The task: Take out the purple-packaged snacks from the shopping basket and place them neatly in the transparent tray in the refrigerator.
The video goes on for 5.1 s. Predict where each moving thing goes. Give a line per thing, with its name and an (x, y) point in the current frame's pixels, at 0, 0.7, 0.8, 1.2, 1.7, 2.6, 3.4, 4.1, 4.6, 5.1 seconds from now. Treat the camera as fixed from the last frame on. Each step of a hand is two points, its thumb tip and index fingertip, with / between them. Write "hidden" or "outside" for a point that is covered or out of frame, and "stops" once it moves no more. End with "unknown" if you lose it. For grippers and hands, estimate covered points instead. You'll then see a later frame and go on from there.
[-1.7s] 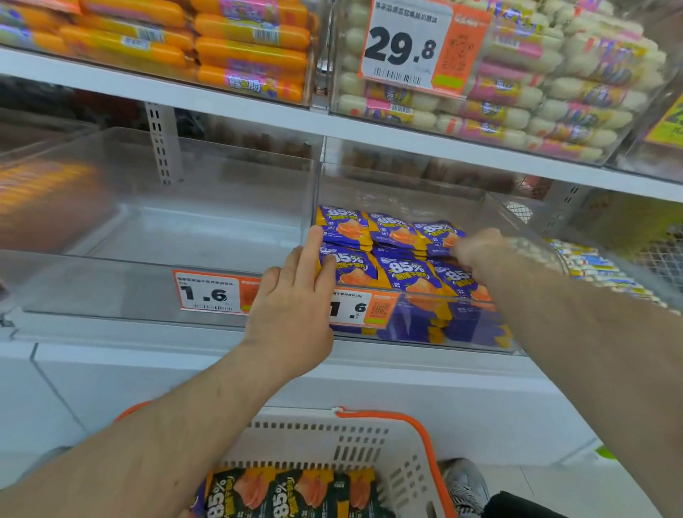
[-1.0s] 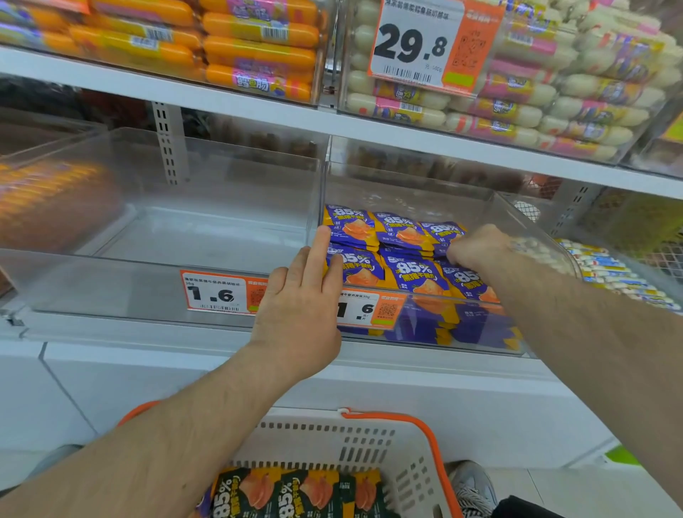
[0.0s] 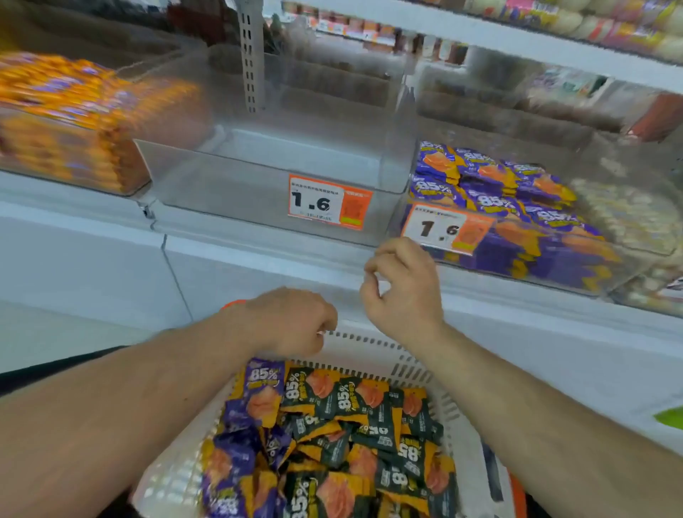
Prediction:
purple snack packet: (260, 392) (253, 397) (257, 394) (300, 380) (374, 285) (437, 187) stops
purple snack packet: (277, 445) (277, 445) (277, 445) (277, 445) hidden hidden hidden (274, 449) (272, 446) (341, 349)
left hand: (325, 334)/(337, 321) (250, 361)/(253, 355) (251, 359)/(254, 356) (291, 335)/(301, 323) (359, 245)/(353, 241) (359, 219)/(373, 180) (359, 269)/(377, 264) (273, 372)/(277, 369) (274, 371)/(277, 371) (314, 305)/(289, 299)
right hand: (372, 271)/(372, 269) (264, 415)/(270, 426) (279, 410)/(277, 420) (331, 382)/(316, 369) (415, 304)/(404, 279) (448, 195)/(449, 191) (460, 193)/(451, 187) (269, 472)/(288, 475) (278, 466)/(279, 478) (377, 339)/(388, 343)

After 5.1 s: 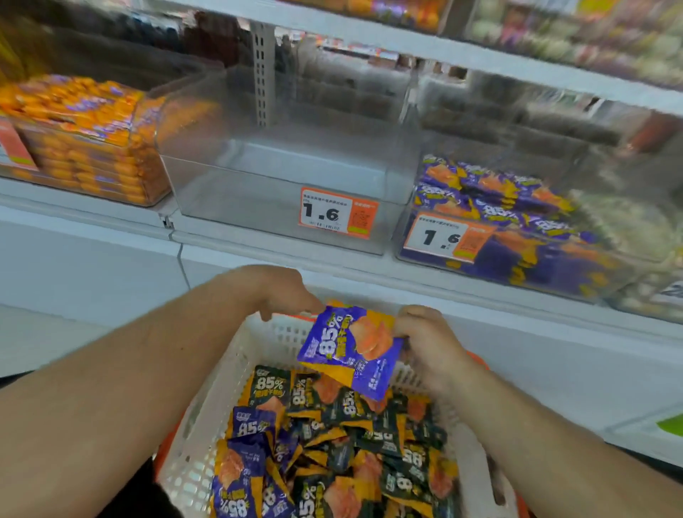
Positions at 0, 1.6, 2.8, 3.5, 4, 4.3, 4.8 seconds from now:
purple snack packet: (352, 348) (495, 207) stops
purple snack packet: (277, 493) (277, 493) (277, 493) (283, 437) (358, 369) (437, 267) (555, 195)
left hand: (327, 307)/(303, 301) (410, 259)/(430, 188) (290, 364)/(284, 369) (295, 359)/(295, 358) (359, 346)/(356, 337) (409, 261)/(411, 254) (495, 204)/(489, 194)
right hand: (387, 340)/(398, 342) (523, 215)/(530, 220) (294, 422)/(291, 426) (310, 431)/(306, 433) (367, 334)/(365, 337) (463, 246)/(497, 238) (558, 213)/(579, 188)

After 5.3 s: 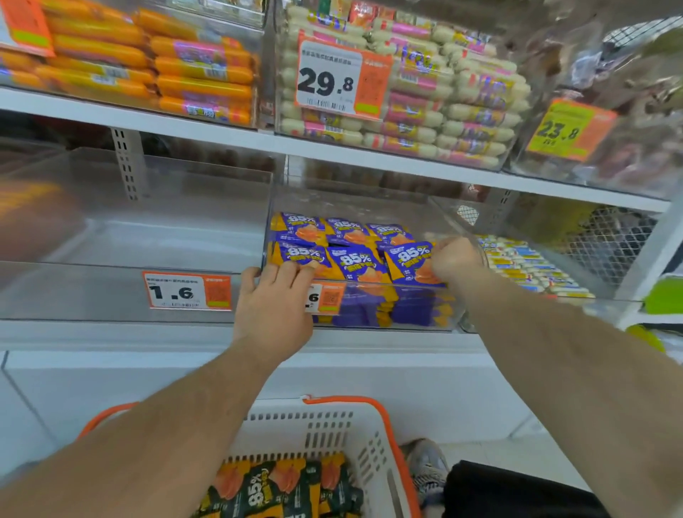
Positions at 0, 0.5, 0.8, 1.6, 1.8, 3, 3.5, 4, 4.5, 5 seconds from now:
purple snack packet: outside outside outside outside outside (205, 509) (283, 331) (308, 246) (306, 219) (300, 223)
left hand: (300, 316)/(305, 272) (306, 308)/(310, 261) (307, 308)/(312, 260) (249, 410)/(272, 378) (185, 481)/(178, 495) (200, 467)/(181, 463) (267, 336)/(271, 317) (271, 260)/(263, 251) (256, 300)/(259, 249) (255, 294)/(260, 247)
right hand: (423, 267)/(426, 258) (435, 268)/(440, 263) (424, 276)/(405, 269) (299, 392)/(284, 389) (231, 489)/(220, 499) (217, 446)/(217, 460) (334, 318)/(348, 323) (327, 281)/(329, 247) (323, 223)/(321, 214) (305, 237)/(310, 218)

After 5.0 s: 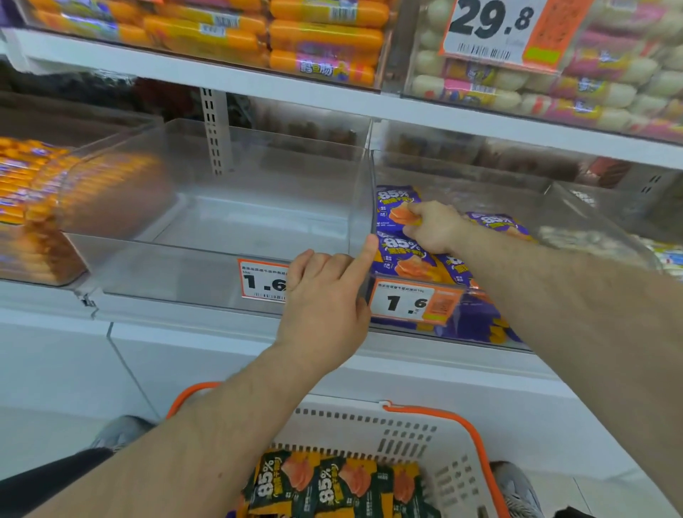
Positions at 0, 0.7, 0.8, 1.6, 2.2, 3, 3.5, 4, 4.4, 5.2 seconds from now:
purple snack packet: hidden hidden hidden outside outside (374, 353) (497, 224) (460, 210) (446, 216) (442, 216)
left hand: (356, 293)/(362, 238) (359, 316)/(371, 250) (352, 338)/(368, 279) (236, 478)/(234, 463) (255, 459)/(257, 438) (355, 312)/(338, 282) (410, 237)/(393, 190) (399, 251)/(389, 219) (400, 252)/(389, 226) (403, 252)/(394, 210)
right hand: (402, 225)/(406, 203) (405, 206)/(398, 196) (398, 207)/(388, 199) outside (271, 486)/(262, 494) (404, 368)/(415, 330) (509, 250)/(519, 210) (460, 230)/(468, 213) (469, 228)/(464, 217) (461, 226)/(458, 205)

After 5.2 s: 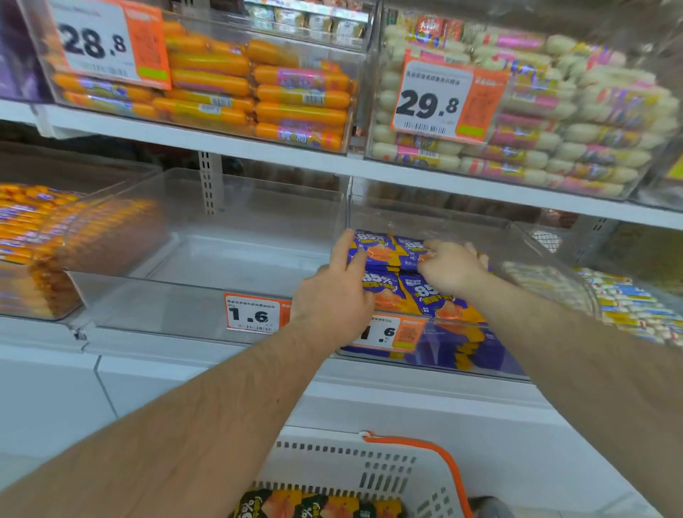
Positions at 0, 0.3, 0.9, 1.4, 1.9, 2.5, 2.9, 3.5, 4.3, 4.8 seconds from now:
purple snack packet: outside outside outside outside outside (330, 454) (410, 348) (477, 260) (467, 259) (465, 257)
left hand: (373, 286)/(365, 248) (317, 343)/(322, 326) (204, 513)/(202, 506) (199, 505)/(202, 498) (236, 484)/(242, 464) (319, 409)/(314, 403) (395, 323)/(392, 318) (393, 264)/(368, 272) (385, 272)/(366, 289) (386, 272)/(366, 292)
right hand: (427, 262)/(425, 243) (372, 297)/(369, 292) outside outside outside (357, 384)/(365, 377) (369, 410)/(418, 355) (459, 268)/(501, 260) (453, 280)/(479, 280) (463, 278)/(472, 275)

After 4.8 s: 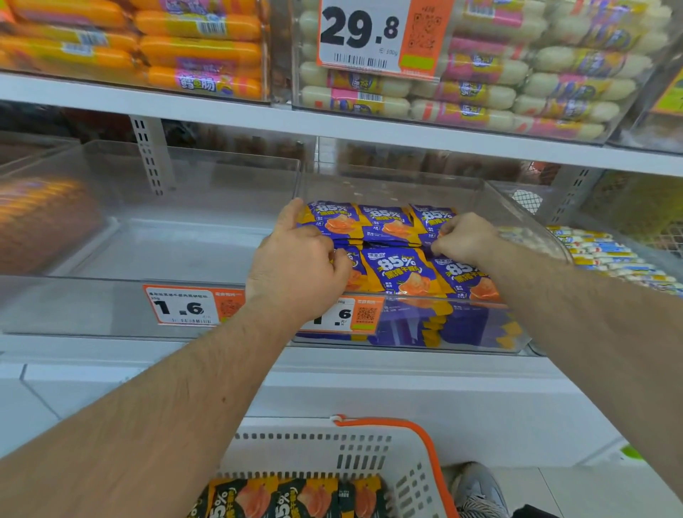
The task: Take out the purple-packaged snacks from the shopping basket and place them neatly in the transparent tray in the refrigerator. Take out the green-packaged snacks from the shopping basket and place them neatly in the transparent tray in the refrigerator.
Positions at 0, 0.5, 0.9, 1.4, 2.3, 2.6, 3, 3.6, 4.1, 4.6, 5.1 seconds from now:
purple snack packet: outside outside outside outside outside (200, 446) (271, 300) (326, 262) (303, 273) stops
green snack packet: hidden hidden (239, 508) (239, 508) (239, 508) (239, 508) (239, 508) (239, 508) (239, 508) (232, 511) outside
left hand: (337, 246)/(320, 271) (347, 251)/(336, 251) (231, 421)/(248, 403) outside (181, 485)/(187, 419) (197, 445)/(192, 440) (264, 298)/(269, 307) (263, 326)/(275, 264) (225, 353)/(251, 313) (163, 457)/(183, 439) (159, 440)/(178, 425)
right hand: (432, 247)/(443, 243) (420, 238)/(421, 231) (264, 415)/(257, 416) outside (226, 496)/(233, 497) (279, 375)/(292, 378) (319, 307)/(323, 284) (331, 260)/(352, 251) (323, 271)/(317, 247) outside/(242, 510) (243, 507)/(240, 507)

